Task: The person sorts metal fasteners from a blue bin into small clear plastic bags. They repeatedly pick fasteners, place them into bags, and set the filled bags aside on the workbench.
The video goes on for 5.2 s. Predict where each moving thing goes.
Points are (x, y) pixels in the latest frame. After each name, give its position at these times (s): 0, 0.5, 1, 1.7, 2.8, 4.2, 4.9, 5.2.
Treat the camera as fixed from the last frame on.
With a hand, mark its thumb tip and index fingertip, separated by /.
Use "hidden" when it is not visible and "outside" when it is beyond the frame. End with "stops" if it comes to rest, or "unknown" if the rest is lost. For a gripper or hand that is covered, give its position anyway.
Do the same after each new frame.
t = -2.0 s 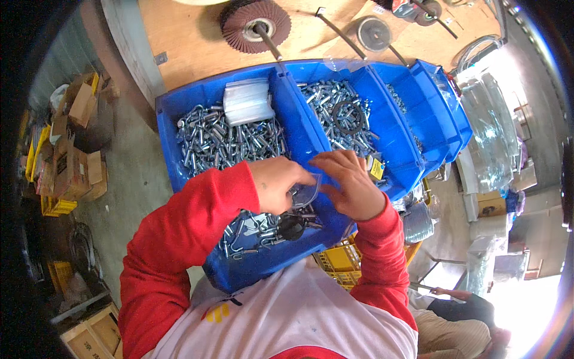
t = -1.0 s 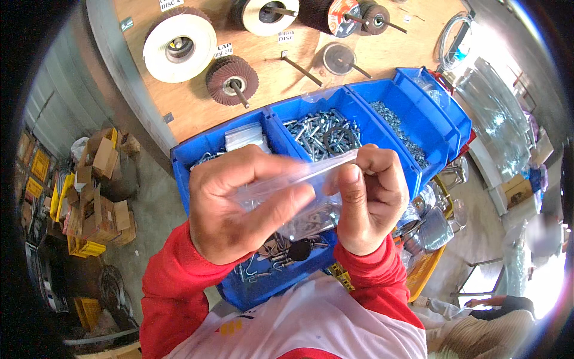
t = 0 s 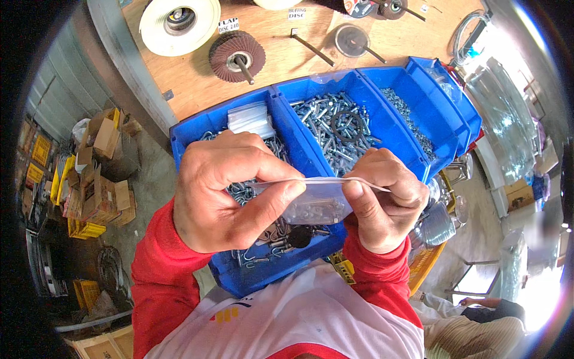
small clear zip bag: (316, 199) (316, 197) (289, 230) (304, 250) hidden hidden hidden hidden
small clear zip bag: hidden hidden hidden hidden hidden (275, 156) (301, 196) (262, 209)
left hand: (296, 187)/(293, 183) (280, 182)/(276, 181) (280, 217)/(278, 218) (284, 236)/(273, 230) (292, 171)/(285, 171) (260, 128)/(257, 151) (261, 211)/(266, 215) (267, 234)/(263, 234)
right hand: (339, 187)/(349, 185) (362, 189)/(368, 190) (298, 226)/(297, 218) (323, 271)/(344, 274) (457, 209)/(453, 206) (319, 221)/(345, 185) (333, 190)/(332, 196) (308, 226)/(329, 205)

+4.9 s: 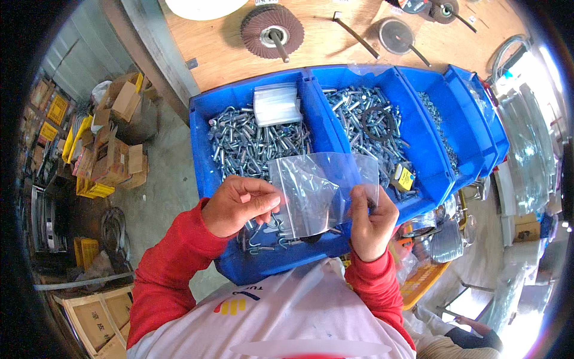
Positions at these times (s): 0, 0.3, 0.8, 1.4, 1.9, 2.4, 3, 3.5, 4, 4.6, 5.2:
small clear zip bag: (321, 191) (277, 199) (292, 219) (280, 166) (280, 167) (280, 166) (282, 165) (279, 164) (295, 186) (293, 194) (296, 206)
bunch of metal hook bolts: hidden hidden hidden hidden hidden hidden (276, 228) (279, 223) (309, 194) (302, 193) hidden
left hand: (276, 202)/(280, 206) (278, 227)/(274, 225) (280, 228)/(274, 230) (262, 165)/(276, 152) (260, 171)/(272, 155) (262, 170)/(271, 154) (262, 169)/(270, 155) (263, 169)/(269, 156) (295, 203)/(294, 186) (287, 212)/(298, 190) (287, 212)/(299, 187)
right hand: (355, 191)/(353, 196) (323, 225)/(350, 208) (298, 234)/(306, 241) (291, 223)/(291, 227) (299, 243)/(290, 234) (305, 250)/(298, 243) (287, 228)/(286, 225) (289, 240)/(290, 238) (303, 196)/(303, 183) (292, 191)/(288, 180) (376, 176)/(376, 172)

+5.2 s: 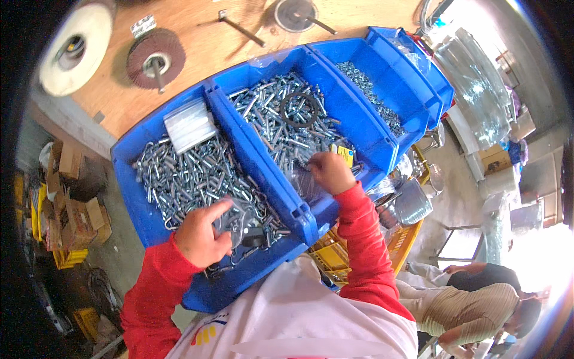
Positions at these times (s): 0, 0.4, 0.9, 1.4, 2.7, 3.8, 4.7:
small clear zip bag: (233, 224) (234, 222) (240, 219) (241, 225) (216, 216) (216, 215) (239, 219)
bunch of straight steel bolts: hidden hidden (325, 171) (241, 216) hidden hidden hidden
left hand: (225, 233)/(231, 204) (224, 234)/(229, 204) (233, 226)/(238, 195) (237, 233)/(239, 197) (200, 225)/(206, 196) (196, 223)/(206, 196) (230, 227)/(239, 200)
right hand: (311, 163)/(311, 160) (306, 168)/(302, 156) (329, 179)/(322, 174) (252, 225)/(248, 215) (371, 118)/(379, 116) (395, 121)/(386, 119) (249, 210)/(233, 199)

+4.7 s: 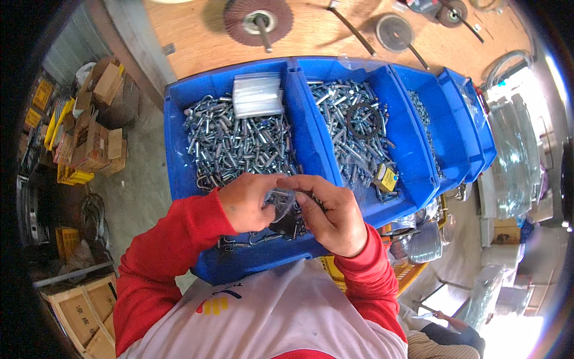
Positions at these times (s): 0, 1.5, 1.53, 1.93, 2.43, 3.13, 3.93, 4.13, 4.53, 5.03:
small clear zip bag: (281, 203) (284, 200) (284, 200) (286, 198) (291, 204) (359, 217) (352, 224) (349, 230) (360, 226) (339, 248)
left hand: (270, 208)/(287, 185) (274, 214)/(278, 194) (274, 213)/(278, 194) (270, 208)/(284, 188) (273, 215)/(267, 207) (350, 205)/(347, 201) (350, 201)/(347, 199) (347, 204)/(343, 203) (341, 204)/(338, 200) (338, 234)/(338, 231)
right hand: (303, 199)/(291, 183) (284, 172)/(281, 165) (284, 172)/(281, 165) (290, 212)/(286, 198) (317, 211)/(316, 205) (377, 205)/(425, 178) (380, 200)/(380, 196) (372, 208)/(375, 207) (393, 206)/(395, 208) (350, 237)/(358, 232)

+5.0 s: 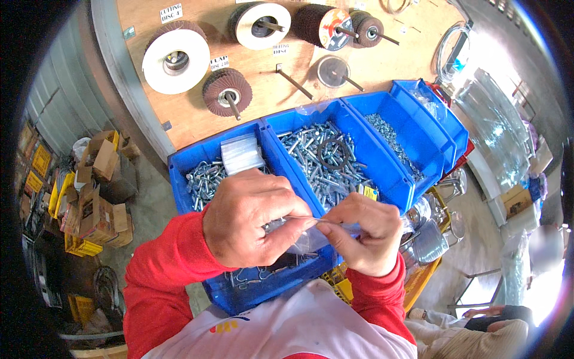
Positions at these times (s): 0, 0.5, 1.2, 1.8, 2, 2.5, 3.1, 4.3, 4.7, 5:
small clear zip bag: (311, 235) (303, 240) (368, 253) (456, 92) hidden hidden hidden hidden hidden hidden
small clear zip bag: hidden hidden hidden hidden hidden (244, 152) (271, 186) (243, 233) (252, 241) (270, 244)
left hand: (305, 223)/(303, 219) (293, 229)/(279, 224) (355, 266)/(335, 256) (321, 209)/(313, 191) (272, 197)/(265, 190) (246, 170)/(241, 170) (253, 164)/(246, 180) (268, 262)/(259, 263) (268, 264)/(261, 264) (263, 252)/(257, 255)
right hand: (320, 229)/(323, 221) (329, 238)/(336, 233) (356, 292)/(367, 248) (468, 96)/(459, 94) (435, 135)/(430, 131) (317, 238)/(316, 230) (305, 239)/(325, 207) (269, 259)/(279, 261) (273, 255)/(278, 258) (277, 251)/(280, 255)

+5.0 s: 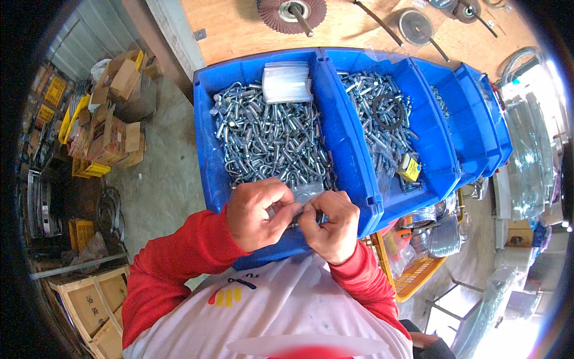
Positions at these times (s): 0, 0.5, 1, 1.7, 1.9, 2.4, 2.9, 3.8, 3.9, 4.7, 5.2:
small clear zip bag: (303, 197) (317, 150) (312, 136) (304, 131) (315, 159) (303, 178) (293, 191) (304, 191) (303, 191) (314, 195) (309, 194)
bunch of metal hook bolts: hidden hidden hidden (280, 211) (343, 188) (307, 180) hidden hidden hidden hidden hidden
left hand: (294, 207)/(286, 209) (296, 149)/(312, 132) (284, 136)/(299, 126) (287, 137)/(290, 128) (298, 165)/(307, 150) (299, 187)/(303, 174) (285, 203)/(291, 183) (306, 208)/(303, 190) (307, 207)/(304, 189) (317, 214)/(319, 182) (313, 216)/(320, 182)
right hand: (310, 208)/(312, 213) (317, 176)/(316, 179) (277, 235)/(274, 228) (292, 217)/(287, 205) (319, 187)/(323, 179) (307, 185)/(305, 167) (313, 206)/(312, 199) (364, 165)/(369, 162) (365, 166)/(369, 163) (392, 178)/(383, 177) (326, 205)/(324, 189)

